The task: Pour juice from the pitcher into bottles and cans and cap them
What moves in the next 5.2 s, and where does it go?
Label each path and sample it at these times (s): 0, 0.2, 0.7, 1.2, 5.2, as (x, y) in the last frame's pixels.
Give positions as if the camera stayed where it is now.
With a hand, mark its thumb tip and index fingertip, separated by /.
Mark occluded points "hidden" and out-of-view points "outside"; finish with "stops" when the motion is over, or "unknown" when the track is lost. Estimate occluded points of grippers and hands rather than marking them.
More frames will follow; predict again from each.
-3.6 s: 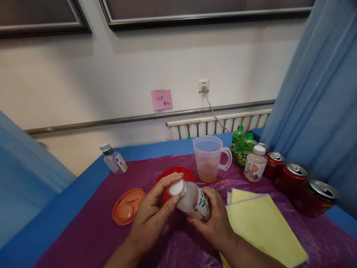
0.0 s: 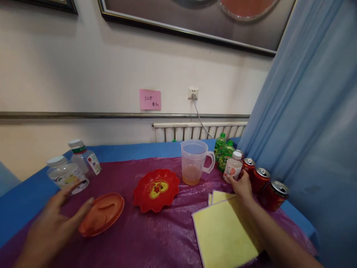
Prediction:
clear bottle with pink peach label: (233, 167) (233, 168) (213, 196) (198, 241) (207, 141)
white cap of the peach bottle: (238, 155) (237, 155) (219, 175) (190, 230) (128, 267)
left hand: (88, 196)/(79, 181) (123, 221)/(120, 200) (170, 222)/(178, 192) (201, 258)/(197, 217) (139, 263)/(143, 237)
right hand: (228, 173)/(237, 168) (225, 171)/(232, 169) (207, 211)/(212, 186) outside/(184, 226) (206, 145)/(207, 135)

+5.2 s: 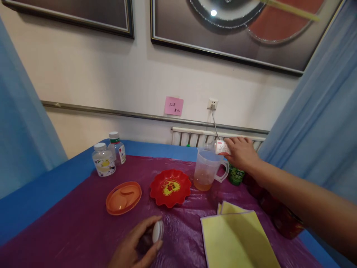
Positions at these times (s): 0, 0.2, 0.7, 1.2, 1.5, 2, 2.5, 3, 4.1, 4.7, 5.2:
clear bottle with pink peach label: (224, 147) (226, 146) (187, 195) (192, 194) (193, 195) (194, 201) (196, 195) (194, 194) (192, 194) (193, 200) (188, 206)
white cap of the peach bottle: (158, 232) (161, 210) (176, 189) (183, 189) (186, 190) (188, 195) (187, 190) (186, 189) (184, 184) (190, 191) (176, 193)
left hand: (157, 241)/(160, 221) (163, 217)/(162, 200) (180, 196)/(182, 181) (185, 195)/(189, 179) (183, 198)/(194, 185) (193, 203)/(195, 178) (190, 193)/(186, 183) (190, 193)/(188, 183) (189, 189)/(185, 181) (190, 201)/(199, 181) (189, 196)/(182, 162)
right hand: (223, 151)/(225, 142) (221, 158)/(228, 145) (186, 206)/(191, 186) (194, 205)/(197, 184) (191, 206)/(195, 186) (190, 215)/(193, 191) (194, 205)/(201, 185) (194, 205)/(200, 185) (192, 210)/(198, 187) (190, 214)/(193, 191) (185, 225)/(191, 197)

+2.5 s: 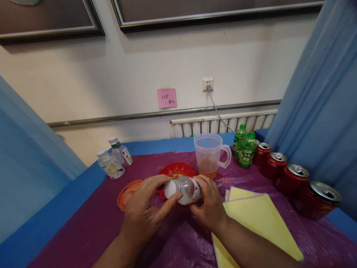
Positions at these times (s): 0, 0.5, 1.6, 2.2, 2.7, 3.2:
clear bottle with pink peach label: (187, 191) (186, 190) (184, 190) (183, 196) (182, 201) (179, 213)
left hand: (176, 192)/(170, 182) (176, 191)/(174, 181) (176, 187)/(172, 179) (174, 200)/(181, 179) (174, 195)/(162, 160) (169, 204)/(168, 173)
right hand: (191, 198)/(194, 178) (191, 198)/(193, 178) (190, 203)/(192, 180) (189, 207)/(187, 185) (181, 220)/(184, 192) (180, 236)/(179, 200)

